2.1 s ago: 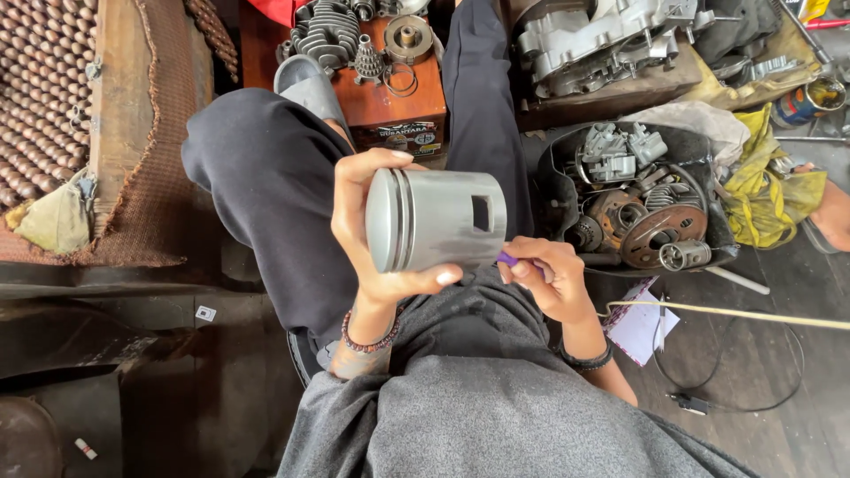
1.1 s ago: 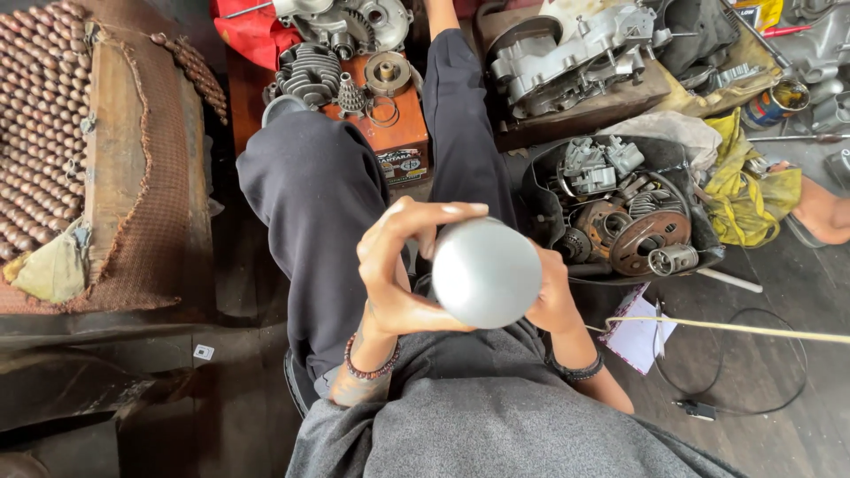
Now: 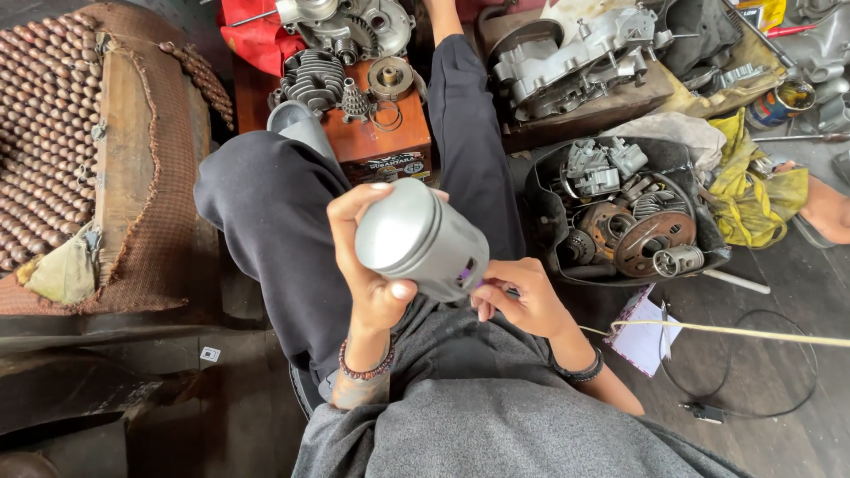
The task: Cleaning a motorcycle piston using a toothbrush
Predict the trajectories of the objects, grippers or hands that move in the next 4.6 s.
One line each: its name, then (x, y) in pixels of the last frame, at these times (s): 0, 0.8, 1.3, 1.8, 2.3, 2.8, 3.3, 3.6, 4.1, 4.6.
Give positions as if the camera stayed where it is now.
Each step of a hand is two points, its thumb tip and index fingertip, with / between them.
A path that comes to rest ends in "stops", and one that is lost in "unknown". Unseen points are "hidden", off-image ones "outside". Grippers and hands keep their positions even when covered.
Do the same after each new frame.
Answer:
silver metal piston: (422, 240) (431, 230) (416, 212) (431, 245) (437, 254) (462, 251) (468, 268) (446, 267) (423, 265) (425, 247)
purple toothbrush: (478, 283) (476, 310) (489, 287) (491, 322) (500, 326) (498, 326) (506, 335) (494, 330) (479, 298) (503, 280)
left hand: (425, 294)/(387, 181) (402, 270)/(409, 165) (378, 249)/(385, 152) (397, 292)/(411, 178) (417, 320)/(414, 185) (457, 323)/(442, 188) (478, 332)/(460, 205) (465, 325)/(429, 183) (444, 319)/(409, 207) (466, 281)/(410, 191)
right hand: (474, 285)/(474, 304) (463, 286)/(462, 313) (493, 294)/(479, 309) (498, 311)/(488, 355) (506, 312)/(501, 350) (507, 307)/(491, 346) (493, 321)/(474, 345) (488, 324)/(465, 342) (481, 303)/(485, 313) (478, 266)/(485, 273)

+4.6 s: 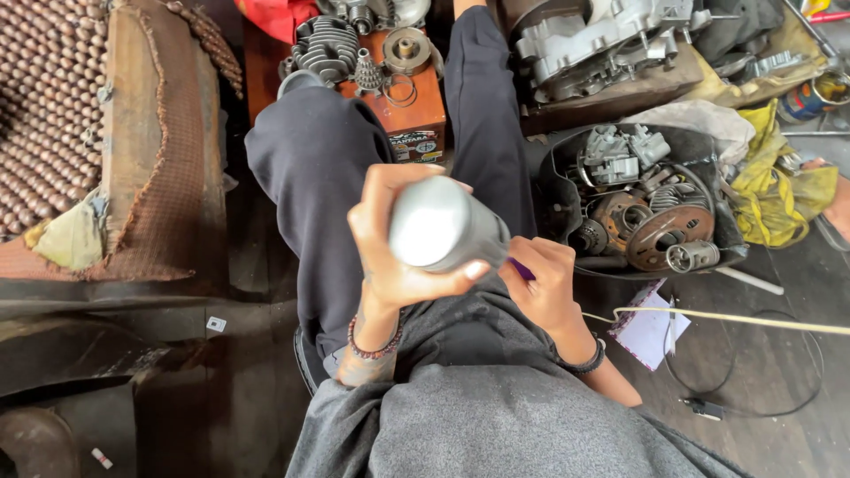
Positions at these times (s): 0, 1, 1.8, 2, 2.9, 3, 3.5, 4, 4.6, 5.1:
silver metal piston: (448, 228) (445, 223) (469, 234) (439, 235) (444, 229) (430, 219) (439, 208) (460, 225) (468, 180) (487, 200)
purple toothbrush: (519, 268) hidden hidden hidden (519, 241) (506, 244) (572, 278) (661, 289) (611, 340) (540, 268)
left hand: (488, 267)/(435, 169) (489, 251)/(436, 168) (503, 275)/(464, 177) (474, 276)/(431, 179) (484, 288)/(435, 168) (473, 288)/(404, 159) (470, 287)/(391, 172) (500, 298)/(434, 188) (473, 256)/(436, 142) (470, 282)/(475, 146)
right hand: (495, 252)/(500, 260) (465, 261)/(477, 290) (500, 274)/(491, 252) (488, 285)/(498, 310) (517, 258)/(494, 280) (507, 252)/(499, 264) (552, 287)/(512, 286) (590, 311)/(566, 315) (562, 317)/(534, 287) (525, 263)/(496, 262)

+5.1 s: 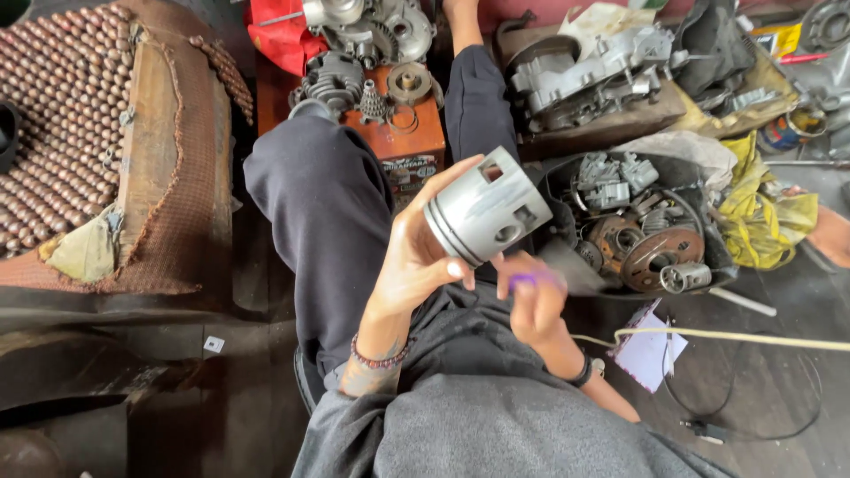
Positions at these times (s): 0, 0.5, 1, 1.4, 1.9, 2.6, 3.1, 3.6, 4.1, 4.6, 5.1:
silver metal piston: (486, 207) (475, 222) (477, 228) (451, 236) (463, 226) (475, 239) (467, 225) (471, 221) (498, 239) (519, 248) (516, 237)
purple toothbrush: (538, 276) (507, 276) (498, 296) (533, 367) (532, 354) (458, 307) (518, 264) (513, 275) (560, 231) (595, 217) (593, 203)
left hand: (472, 282)/(474, 159) (465, 308)/(477, 157) (448, 311)/(483, 166) (364, 294)/(482, 168) (378, 295)/(485, 180) (400, 294)/(502, 185) (434, 308)/(480, 164) (480, 302)/(474, 162) (525, 300)/(497, 178) (531, 255)/(531, 189) (507, 287)/(444, 196)
right hand: (523, 271)/(495, 272) (482, 292)/(481, 288) (498, 310)/(470, 320) (498, 354)/(477, 332) (495, 334)/(465, 323) (466, 310)/(452, 318) (517, 277)/(484, 286) (514, 281)/(500, 286) (551, 272)/(521, 238) (531, 299)/(522, 242) (522, 273)/(513, 217)

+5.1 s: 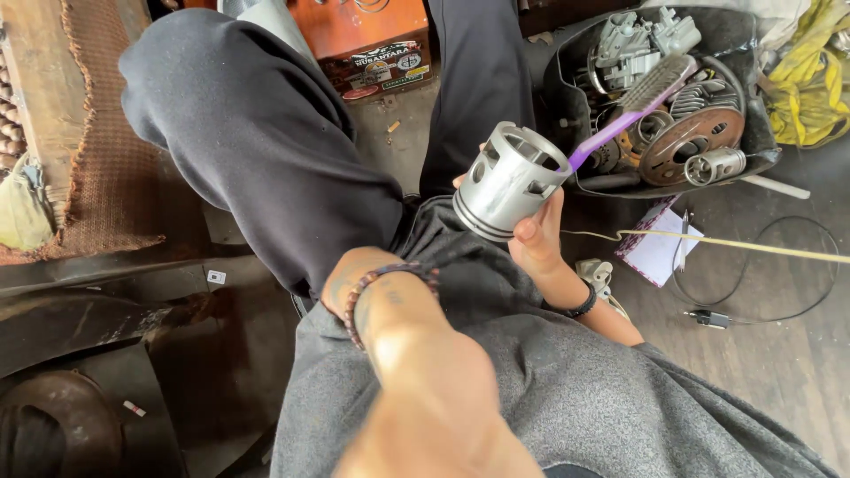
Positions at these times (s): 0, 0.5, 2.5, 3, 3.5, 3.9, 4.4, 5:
silver metal piston: (511, 182) (485, 276) (491, 210) (486, 208) (500, 181) (470, 175) (391, 143) (370, 143)
purple toothbrush: (611, 130) (567, 241) (571, 174) (562, 174) (575, 151) (514, 197) (492, 143) (483, 181)
left hand: (484, 314)/(358, 217) (239, 207)/(136, 161) unknown
right hand: (519, 230)/(507, 153) (507, 224)/(479, 136) (498, 254)/(491, 181) (469, 253)/(480, 185) (487, 218)/(486, 176) (463, 227)/(476, 149) (526, 182)/(510, 146) (512, 201)/(496, 175)

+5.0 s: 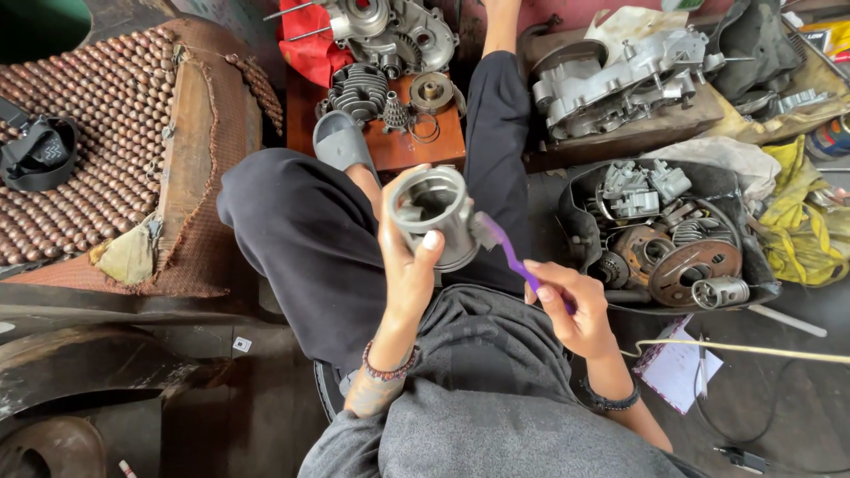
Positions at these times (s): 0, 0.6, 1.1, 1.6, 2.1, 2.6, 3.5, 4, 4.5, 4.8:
silver metal piston: (434, 219) (431, 237) (429, 238) (452, 259) (456, 247) (454, 265) (476, 275) (460, 285) (450, 276) (427, 264)
purple toothbrush: (515, 263) (516, 269) (512, 274) (543, 293) (545, 273) (522, 305) (524, 282) (512, 305) (522, 293) (523, 290)
left hand: (449, 229)/(417, 163) (451, 264)/(425, 185) (457, 273)/(424, 189) (480, 305)/(466, 223) (481, 268)/(459, 206) (482, 308)/(465, 224) (505, 309)/(483, 233) (492, 329)/(474, 245) (484, 314)/(460, 232) (464, 302)/(435, 215)
right hand: (539, 282)/(526, 259) (540, 285)/(525, 266) (540, 288)/(521, 272) (570, 296)/(551, 290) (573, 273)/(574, 271) (555, 307)/(539, 325) (549, 282)/(532, 280) (548, 302)/(522, 316) (541, 292)/(526, 289) (549, 303)/(541, 290)

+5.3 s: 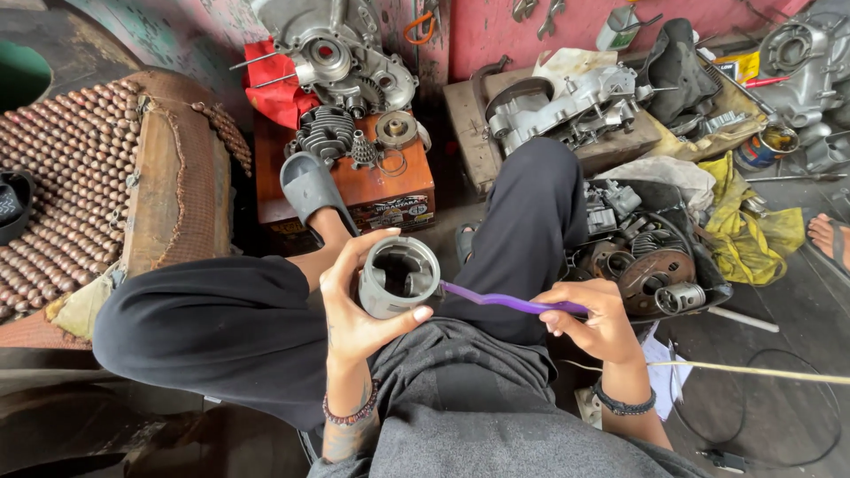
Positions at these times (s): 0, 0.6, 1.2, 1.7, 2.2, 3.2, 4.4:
silver metal piston: (400, 278) (394, 289) (378, 312) (430, 297) (463, 304) (454, 304) (466, 312)
purple toothbrush: (505, 300) (502, 305) (521, 317) (577, 272) (585, 299) (581, 317) (573, 325)
left hand: (436, 309)/(399, 230) (433, 324)/(393, 243) (424, 347)/(387, 267) (457, 327)/(440, 258) (491, 330)/(481, 272) (479, 334)/(475, 270) (487, 346)/(487, 282)
right hand: (543, 312)/(534, 312) (542, 311)/(528, 313) (594, 305)/(568, 331) (636, 292)/(630, 274) (665, 303)/(628, 300) (674, 320)/(624, 322) (646, 328)/(599, 331)

